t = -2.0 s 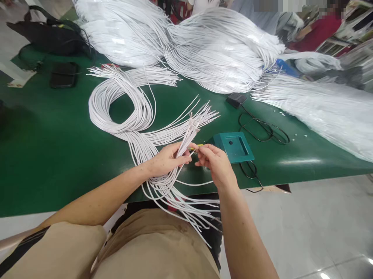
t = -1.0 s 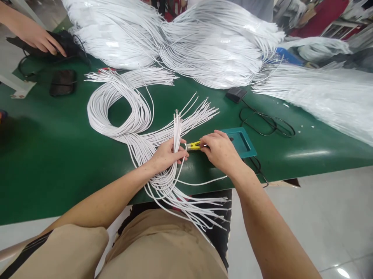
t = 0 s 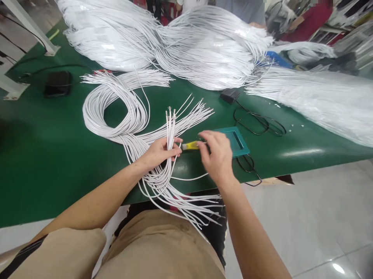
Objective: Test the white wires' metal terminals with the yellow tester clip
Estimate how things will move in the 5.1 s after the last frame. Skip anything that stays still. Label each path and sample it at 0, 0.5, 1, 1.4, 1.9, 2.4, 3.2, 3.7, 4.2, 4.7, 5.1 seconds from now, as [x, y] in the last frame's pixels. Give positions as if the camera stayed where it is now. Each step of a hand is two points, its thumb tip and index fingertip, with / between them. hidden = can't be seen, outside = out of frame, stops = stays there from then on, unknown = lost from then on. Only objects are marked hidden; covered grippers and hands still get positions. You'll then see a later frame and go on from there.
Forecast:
left hand: [183, 150]/[182, 142] [182, 152]/[183, 143] [185, 158]/[175, 148] [185, 153]/[176, 148] [185, 153]/[175, 149] [185, 152]/[180, 144] [184, 153]/[187, 142] [185, 151]/[183, 141] [184, 153]/[183, 143] [183, 150]/[181, 139] [181, 145]/[182, 144]
right hand: [200, 141]/[198, 135] [180, 169]/[182, 179] [196, 132]/[193, 139] [185, 143]/[185, 146] [183, 135]/[183, 145] [190, 140]/[184, 142] [187, 145]/[185, 153] [200, 145]/[197, 145] [199, 144]/[197, 143] [209, 136]/[209, 127] [177, 178]/[173, 180]

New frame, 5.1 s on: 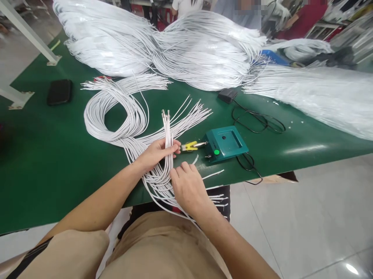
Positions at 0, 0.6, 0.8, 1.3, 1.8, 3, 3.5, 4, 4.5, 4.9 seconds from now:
left hand: [179, 146]/[180, 146] [185, 159]/[176, 151] [184, 158]/[175, 151] [183, 152]/[172, 148] [182, 153]/[174, 150] [183, 154]/[184, 143] [184, 154]/[181, 143] stops
right hand: [176, 179]/[173, 182] [185, 132]/[187, 138] [187, 133]/[187, 136] [182, 141]/[182, 146] [183, 137]/[181, 144] [187, 148]/[185, 151] [196, 148]/[192, 143] [196, 146]/[189, 139] [197, 143]/[191, 144] [208, 135]/[210, 123]

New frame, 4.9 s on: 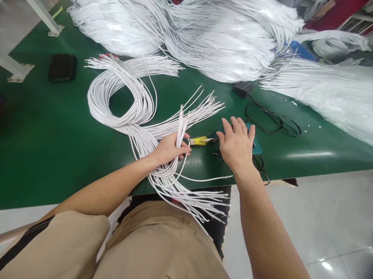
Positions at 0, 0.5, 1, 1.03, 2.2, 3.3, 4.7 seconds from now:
left hand: [192, 150]/[189, 138] [193, 146]/[190, 141] [195, 152]/[195, 150] [195, 154]/[195, 151] [195, 147]/[185, 143] [194, 148]/[195, 130] [191, 146]/[194, 134]
right hand: [220, 131]/[224, 118] [180, 175]/[179, 179] [199, 143]/[196, 154] [200, 138]/[197, 146] [196, 133]/[194, 138] [200, 135]/[195, 138] [207, 142]/[203, 140]

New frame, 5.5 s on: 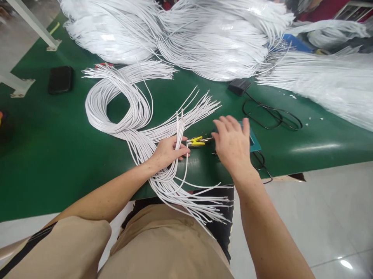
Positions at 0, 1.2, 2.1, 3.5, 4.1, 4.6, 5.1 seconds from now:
left hand: [190, 150]/[188, 139] [189, 148]/[191, 144] [190, 147]/[178, 144] [189, 147]/[192, 135] [189, 148]/[187, 136] [191, 150]/[187, 140] [188, 150]/[186, 136]
right hand: [213, 132]/[212, 122] [181, 181]/[185, 191] [187, 132]/[191, 132] [191, 140]/[189, 144] [206, 141]/[202, 142] [204, 140]/[201, 140] [205, 138]/[203, 129]

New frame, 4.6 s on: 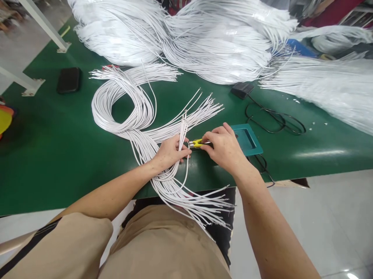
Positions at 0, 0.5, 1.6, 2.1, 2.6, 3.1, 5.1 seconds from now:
left hand: [192, 151]/[189, 142] [190, 151]/[188, 138] [190, 146]/[191, 135] [193, 148]/[184, 144] [192, 146]/[176, 146] [190, 148]/[178, 146] [192, 148]/[191, 137]
right hand: [206, 142]/[203, 142] [207, 140]/[205, 131] [186, 139]/[189, 145] [194, 129]/[196, 133] [188, 136]/[189, 142] [191, 127]/[189, 139] unknown

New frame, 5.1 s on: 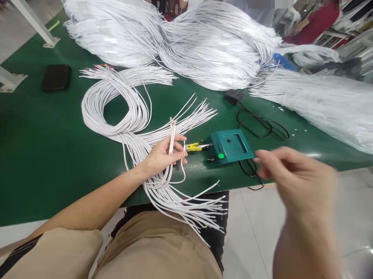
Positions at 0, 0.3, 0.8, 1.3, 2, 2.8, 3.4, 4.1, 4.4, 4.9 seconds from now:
bunch of white wires with metal terminals: [171, 146] [172, 146] [175, 146] [176, 146] [178, 146] [172, 145] [179, 153] [173, 148] stops
left hand: [189, 152]/[188, 141] [189, 152]/[186, 140] [190, 155]/[189, 145] [188, 154]/[185, 143] [187, 155]/[185, 144] [189, 152]/[185, 147] [190, 159]/[192, 166] [188, 155]/[187, 143] [189, 154]/[183, 150] [187, 155]/[177, 152]

